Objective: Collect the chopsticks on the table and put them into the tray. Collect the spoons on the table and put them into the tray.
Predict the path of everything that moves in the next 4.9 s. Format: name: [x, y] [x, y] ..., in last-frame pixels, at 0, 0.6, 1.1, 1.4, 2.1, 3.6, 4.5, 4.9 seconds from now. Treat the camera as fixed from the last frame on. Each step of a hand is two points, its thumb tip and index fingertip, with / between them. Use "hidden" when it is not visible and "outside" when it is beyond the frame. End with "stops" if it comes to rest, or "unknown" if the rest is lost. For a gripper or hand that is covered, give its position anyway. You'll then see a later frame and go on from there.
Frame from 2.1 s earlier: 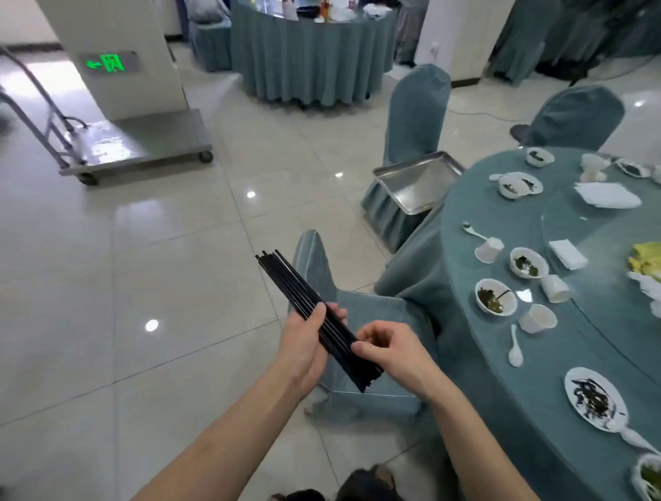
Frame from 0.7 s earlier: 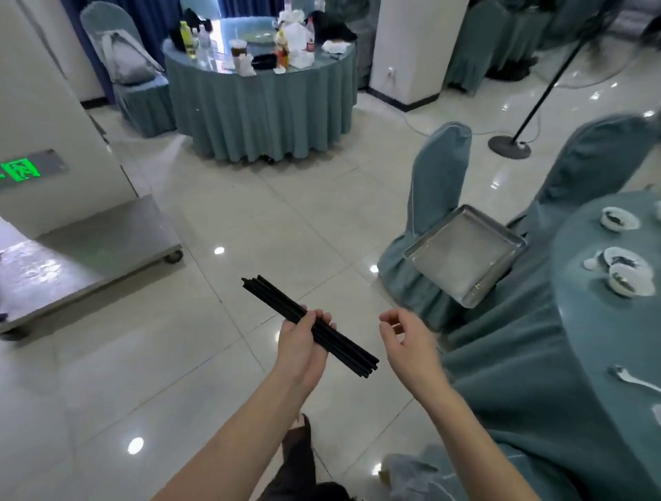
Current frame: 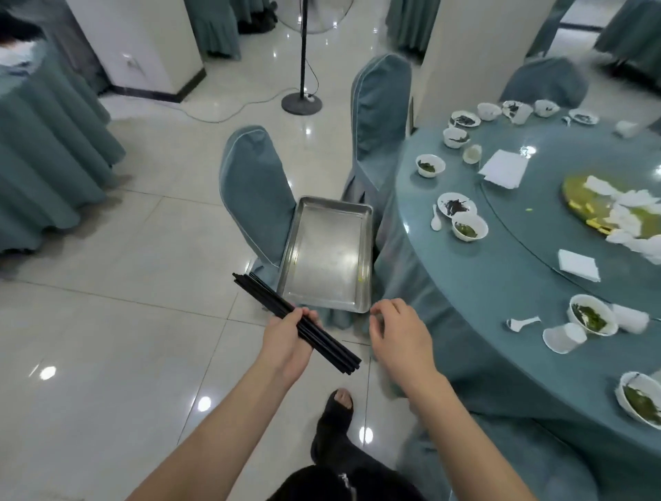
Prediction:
bundle of black chopsticks: [297, 322] [306, 218] [311, 203] [318, 225] [350, 234] [362, 229] stops
left hand: [305, 313]/[298, 306] [310, 212]/[308, 208] [316, 200]/[315, 196] [322, 222]/[321, 221] [351, 229]/[351, 227] [345, 200]/[348, 199] [398, 208]/[403, 207] [421, 203]/[429, 197]
right hand: [374, 318]/[375, 315] [368, 218]/[369, 219] [354, 197]/[354, 199] [351, 209]/[352, 211] [364, 227]/[366, 225] [361, 203]/[363, 201] [428, 230]/[428, 225] [443, 215]/[443, 210]

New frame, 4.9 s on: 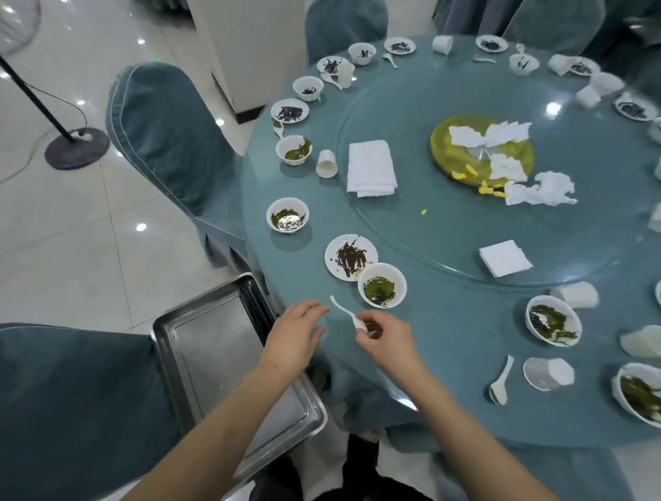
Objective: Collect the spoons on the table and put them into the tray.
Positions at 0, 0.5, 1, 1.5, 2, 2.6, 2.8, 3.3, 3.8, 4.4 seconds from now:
white soup spoon: [351, 316] [434, 354] [448, 351] [432, 339] [427, 333] [291, 390] [215, 431] hidden hidden hidden
white soup spoon: [501, 382] [501, 382] [508, 379] [470, 355] [445, 347] [295, 378] [223, 410] outside outside outside
left hand: [322, 328]/[326, 309] [427, 351]/[427, 347] [442, 357]/[448, 358] [430, 343]/[432, 341] [427, 347]/[427, 343] [292, 394]/[294, 383] [219, 450]/[210, 428] outside outside outside
right hand: [362, 333]/[356, 321] [454, 350]/[446, 356] [504, 389]/[513, 399] [500, 371]/[497, 370] [473, 329]/[469, 329] [298, 350]/[294, 346] [218, 392]/[213, 390] outside outside outside

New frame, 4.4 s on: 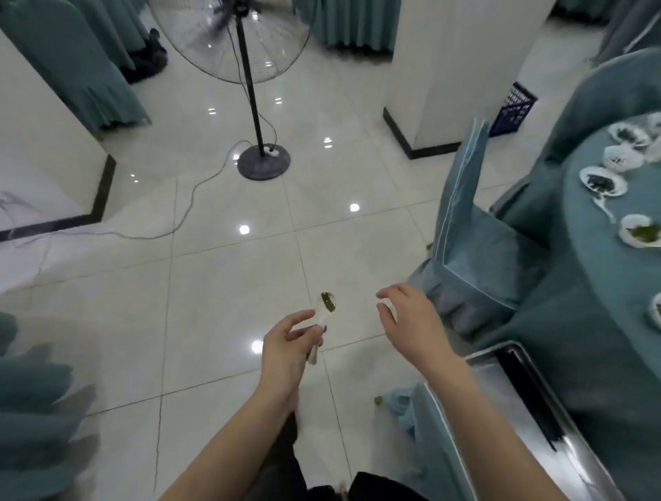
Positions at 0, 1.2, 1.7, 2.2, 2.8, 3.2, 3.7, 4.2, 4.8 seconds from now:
white soup spoon: [322, 314] [493, 79] [521, 50] [562, 40] [595, 64] [602, 65] [626, 42] [634, 14] hidden
white soup spoon: [603, 207] [603, 207] [603, 207] [603, 207] [606, 203] [606, 197] [611, 99] [618, 48] [618, 33]
left hand: [321, 327]/[317, 312] [484, 102]/[490, 96] [511, 70]/[519, 67] [550, 60]/[559, 57] [578, 82]/[587, 81] [585, 82]/[593, 82] [610, 61]/[621, 59] [617, 32]/[629, 29] [614, 23]/[624, 20]
right hand: [383, 305]/[381, 297] [528, 139]/[534, 142] [544, 118]/[550, 123] [573, 127]/[577, 133] [603, 194]/[616, 199] [608, 192]/[598, 194] [635, 87]/[627, 89] [639, 32]/[639, 35] [637, 22]/[637, 23]

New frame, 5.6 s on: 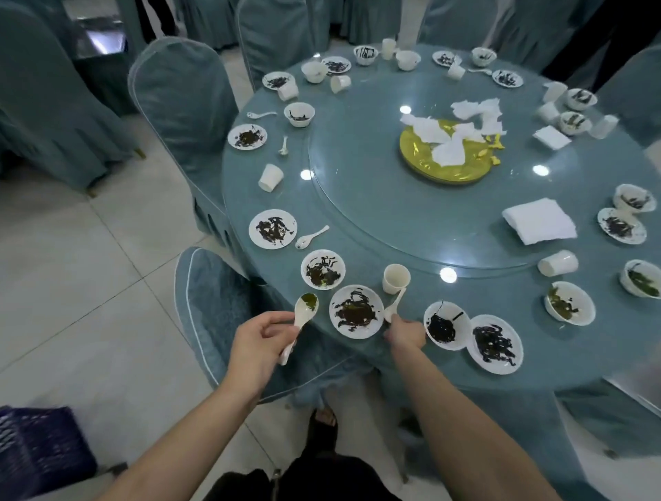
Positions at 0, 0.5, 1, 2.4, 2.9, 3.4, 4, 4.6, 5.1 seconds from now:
white soup spoon: [302, 318] [272, 289] [186, 294] hidden hidden hidden hidden hidden hidden
white soup spoon: [393, 307] [393, 306] [248, 317] [189, 184] [202, 177] [205, 145] hidden hidden hidden
white soup spoon: [310, 238] [310, 238] [310, 238] [311, 234] [316, 219] [209, 133] [129, 106] [155, 88] [193, 72]
left hand: [297, 332]/[298, 318] [266, 300]/[269, 289] [176, 305]/[186, 292] [156, 173]/[161, 166] [171, 162]/[177, 155] [164, 126]/[170, 119] [104, 93]/[114, 90] [134, 79]/[143, 75] [178, 64]/[184, 61]
right hand: [390, 315]/[390, 327] [373, 331]/[372, 326] [216, 286]/[217, 281] [294, 237]/[298, 236] [296, 216]/[304, 218] [200, 120]/[211, 114] [118, 85]/[119, 69] [205, 100]/[205, 103] [278, 147]/[282, 154]

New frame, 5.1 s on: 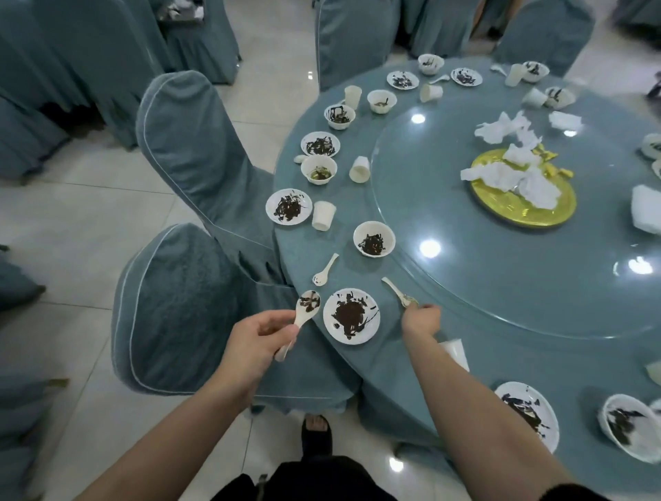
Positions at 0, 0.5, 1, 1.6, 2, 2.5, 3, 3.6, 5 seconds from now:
white soup spoon: [304, 313] [275, 291] [148, 313] hidden hidden hidden hidden hidden hidden
white soup spoon: [400, 294] [357, 280] [162, 323] [122, 310] [157, 255] [166, 239] [137, 204] [57, 141] hidden
white soup spoon: [324, 272] [324, 272] [324, 272] [324, 272] [324, 271] [335, 272] [207, 232] [109, 185] [206, 103]
left hand: [297, 328]/[301, 315] [266, 305]/[271, 295] [133, 326]/[151, 316] [95, 320]/[110, 306] [139, 263]/[148, 252] [150, 244]/[158, 233] [117, 206]/[130, 199] [36, 148]/[46, 143] [181, 80]/[188, 77]
right hand: [414, 305]/[418, 308] [374, 281]/[372, 278] [177, 307]/[178, 305] [136, 292]/[134, 289] [291, 280]/[295, 282] [307, 284]/[306, 283] [179, 202]/[179, 201] [71, 143]/[70, 139] [279, 161]/[298, 155]

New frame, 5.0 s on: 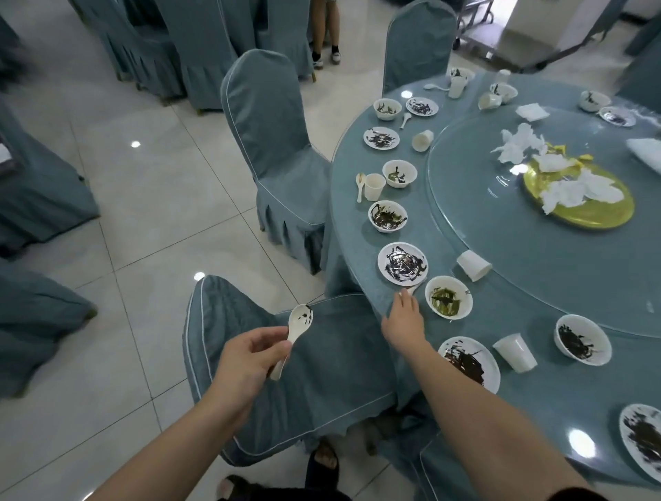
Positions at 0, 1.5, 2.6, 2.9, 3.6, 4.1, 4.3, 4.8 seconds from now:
white soup spoon: [408, 293] [108, 271] [190, 120] [231, 96] [298, 92] [310, 86] [304, 81] hidden
white soup spoon: [359, 185] [359, 185] [359, 185] [359, 185] [363, 188] [358, 175] [344, 136] [260, 65]
left hand: [291, 345]/[294, 332] [90, 273]/[103, 265] [180, 126]/[186, 121] [219, 98]/[225, 96] [290, 92]/[296, 92] [303, 88]/[307, 86] [296, 83]/[301, 82] [239, 48]/[246, 48]
right hand: [390, 317]/[400, 294] [120, 248]/[125, 252] [234, 135]/[233, 132] [272, 135]/[272, 133] [343, 173]/[352, 168] [350, 160]/[355, 163] [335, 112]/[344, 113] [257, 39]/[260, 40]

